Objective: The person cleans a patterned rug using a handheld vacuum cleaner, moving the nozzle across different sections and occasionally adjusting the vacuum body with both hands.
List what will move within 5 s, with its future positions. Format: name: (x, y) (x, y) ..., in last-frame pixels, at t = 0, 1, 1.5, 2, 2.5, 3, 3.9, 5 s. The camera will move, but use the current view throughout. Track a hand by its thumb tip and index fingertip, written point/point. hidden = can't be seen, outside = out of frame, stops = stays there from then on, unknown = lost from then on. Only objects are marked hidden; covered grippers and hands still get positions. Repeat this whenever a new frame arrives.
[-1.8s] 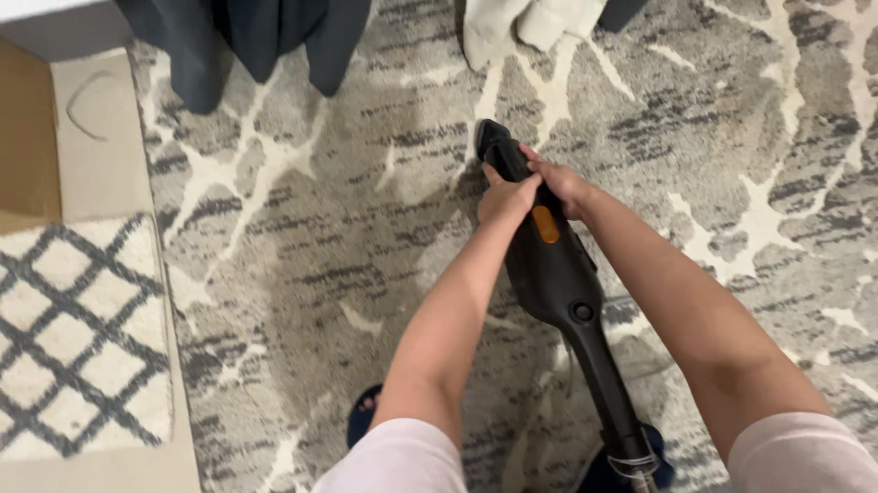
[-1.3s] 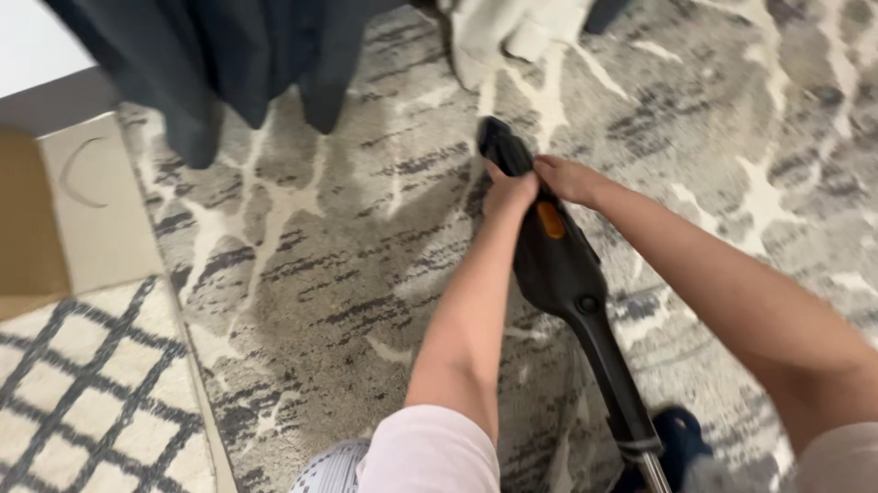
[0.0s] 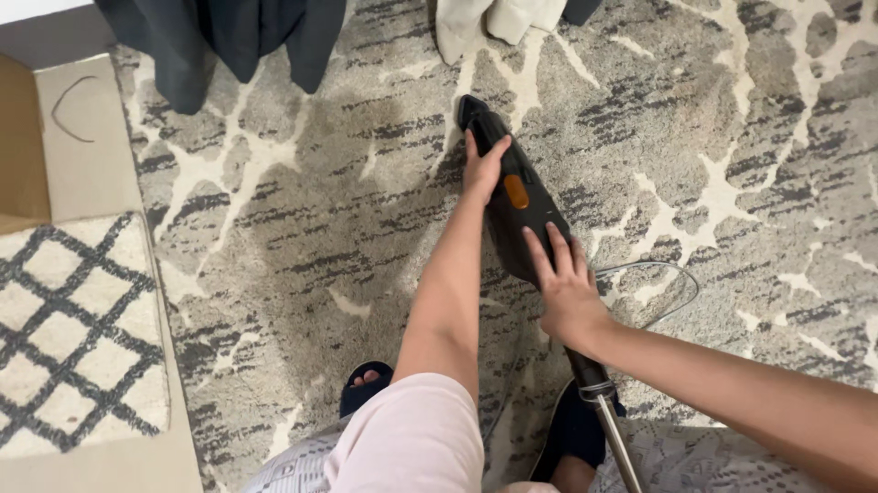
black handheld vacuum cleaner with orange button: (523, 215) (541, 210) (529, 188) (432, 230) (430, 226) (442, 250) (453, 252) (446, 238)
left hand: (508, 140)/(465, 130) (510, 140)/(470, 145) (499, 122)/(462, 128) (378, 173)/(352, 176) (335, 177)/(345, 195) (348, 168)/(363, 163) (367, 147)/(351, 150) (359, 155)/(364, 149)
right hand: (555, 328)/(527, 232) (610, 288)/(548, 226) (584, 271)/(530, 204) (521, 301)/(448, 254) (519, 301)/(445, 245) (557, 327)/(473, 279) (537, 344)/(455, 280) (513, 320)/(440, 261)

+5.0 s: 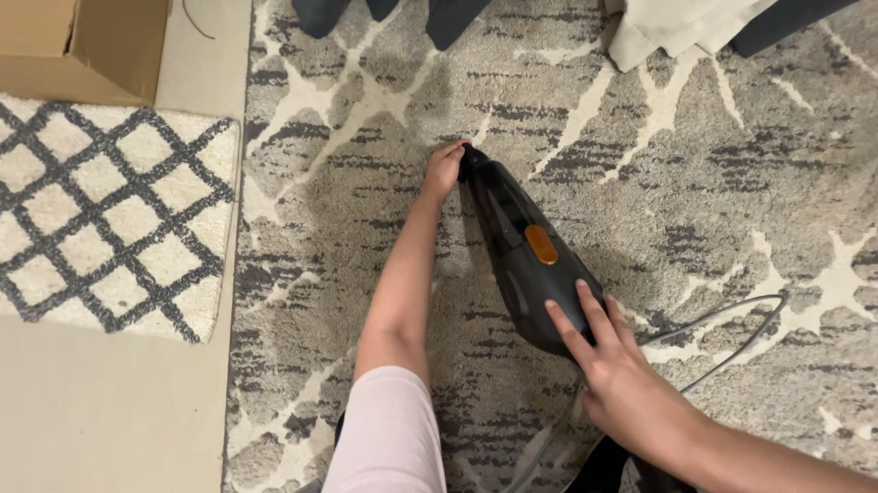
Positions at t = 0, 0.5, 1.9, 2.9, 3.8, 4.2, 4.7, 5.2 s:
black handheld vacuum cleaner with orange button: (538, 267) (537, 268) (525, 260) (450, 238) (408, 181) (432, 196) (442, 195) (367, 178)
left hand: (464, 148)/(469, 143) (445, 129)/(465, 139) (494, 171)/(483, 191) (414, 152)/(399, 174) (333, 195)/(304, 153) (371, 226)/(329, 219) (360, 282)/(314, 269) (355, 305)/(308, 301)
right hand: (611, 393)/(548, 301) (613, 394)/(551, 313) (590, 389)/(527, 306) (501, 359)/(447, 279) (498, 227)/(425, 212) (549, 221)/(457, 212) (576, 200)/(481, 205) (460, 198)/(384, 189)

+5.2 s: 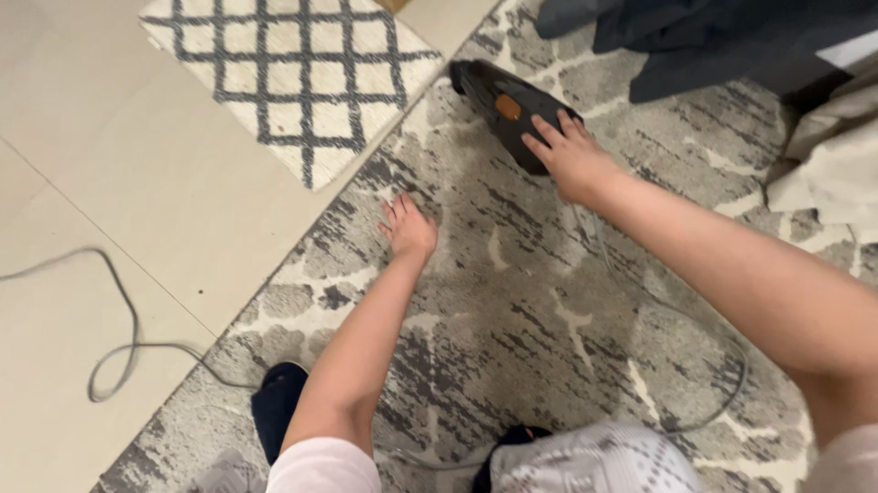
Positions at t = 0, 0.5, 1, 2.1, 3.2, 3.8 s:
black handheld vacuum cleaner with orange button: (520, 116) (533, 151) (521, 149) (477, 115) (471, 148) (488, 167)
left hand: (430, 218)/(400, 193) (425, 191)/(421, 158) (424, 171)/(409, 141) (382, 166)/(375, 134) (426, 144)/(432, 186) (455, 117)/(448, 147)
right hand: (574, 173)/(525, 132) (609, 218)/(548, 172) (607, 204)/(537, 176) (551, 170)/(490, 138) (540, 214)/(479, 172) (529, 215)/(473, 185)

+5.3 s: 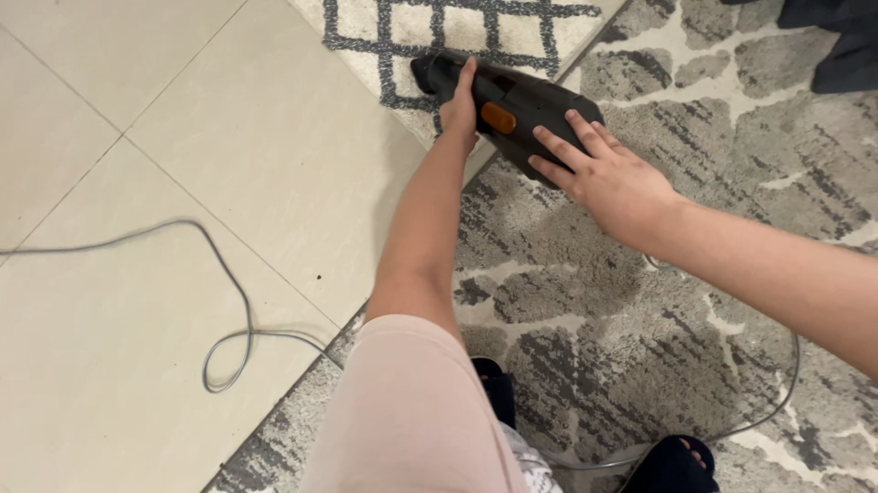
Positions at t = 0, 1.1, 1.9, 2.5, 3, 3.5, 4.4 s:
black handheld vacuum cleaner with orange button: (521, 120) (529, 136) (710, 187) (728, 225) (741, 220) (765, 275) (774, 230)
left hand: (472, 63)/(460, 102) (482, 68)/(462, 107) (675, 102)/(633, 137) (688, 139)/(653, 176) (704, 137)/(652, 152) (722, 194)/(680, 222) (736, 153)/(688, 170)
right hand: (609, 183)/(529, 158) (611, 213)/(556, 154) (854, 311)/(779, 250) (838, 353)/(788, 272) outside/(808, 265) outside/(846, 321) outside/(845, 274)

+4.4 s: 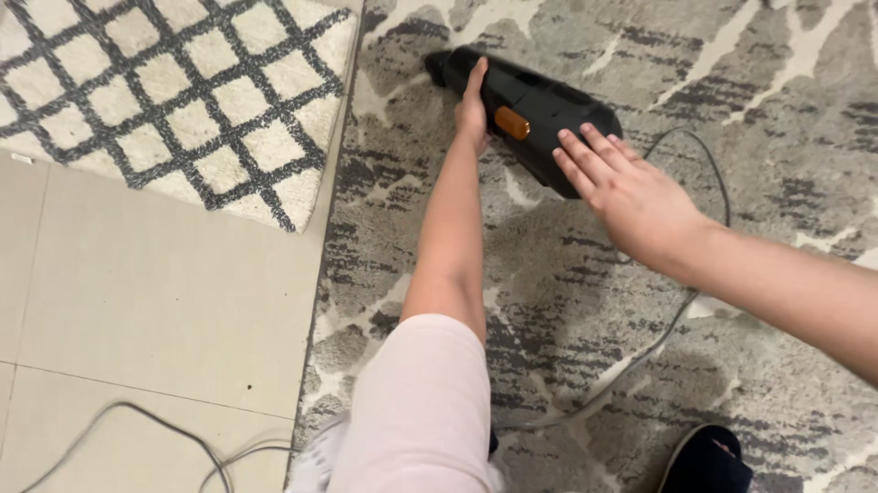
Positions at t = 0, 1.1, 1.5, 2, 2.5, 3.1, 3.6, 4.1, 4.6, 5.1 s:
black handheld vacuum cleaner with orange button: (535, 119) (568, 176) (538, 167) (543, 203) (565, 269) (538, 232) (483, 230) (466, 256) (570, 250) (664, 263)
left hand: (484, 66)/(481, 95) (506, 114)/(502, 132) (493, 109)/(502, 118) (501, 133)/(489, 156) (518, 190)/(496, 213) (502, 156)/(479, 178) (444, 158)/(425, 184) (426, 182)/(414, 203) (534, 172)/(508, 192) (622, 180)/(598, 202)
right hand: (625, 185)/(560, 141) (691, 254)/(606, 205) (603, 268)/(561, 213) (613, 315)/(571, 251) (654, 387)/(590, 320) (604, 340)/(563, 275) (549, 328)/(500, 265) (538, 364)/(489, 298) (653, 369)/(602, 297) (750, 396)/(702, 312)

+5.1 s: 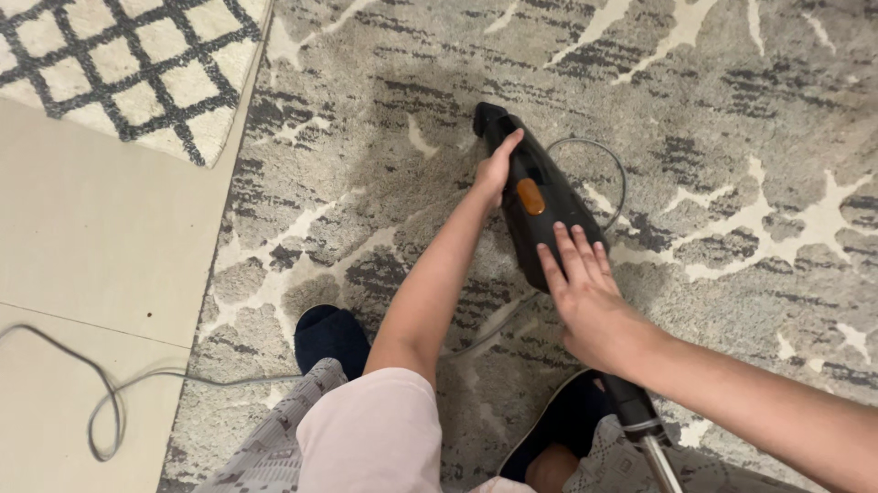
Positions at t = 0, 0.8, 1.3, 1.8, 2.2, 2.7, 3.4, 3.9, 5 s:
black handheld vacuum cleaner with orange button: (543, 210) (501, 203) (590, 194) (596, 199) (583, 194) (588, 194) (575, 187) (583, 194) (596, 222)
left hand: (520, 134)/(511, 162) (470, 127)/(485, 145) (582, 115)/(580, 139) (597, 122)/(579, 150) (584, 116)/(568, 143) (588, 116)/(570, 140) (573, 94)/(584, 122) (571, 89)/(578, 110) (536, 73)/(579, 92)
right hand: (582, 321)/(544, 242) (544, 314)/(506, 237) (609, 305)/(581, 218) (598, 306)/(590, 215) (604, 295)/(603, 240) (605, 291)/(606, 243) (580, 106)/(589, 99) (538, 59)/(536, 68) (513, 21)/(519, 16)

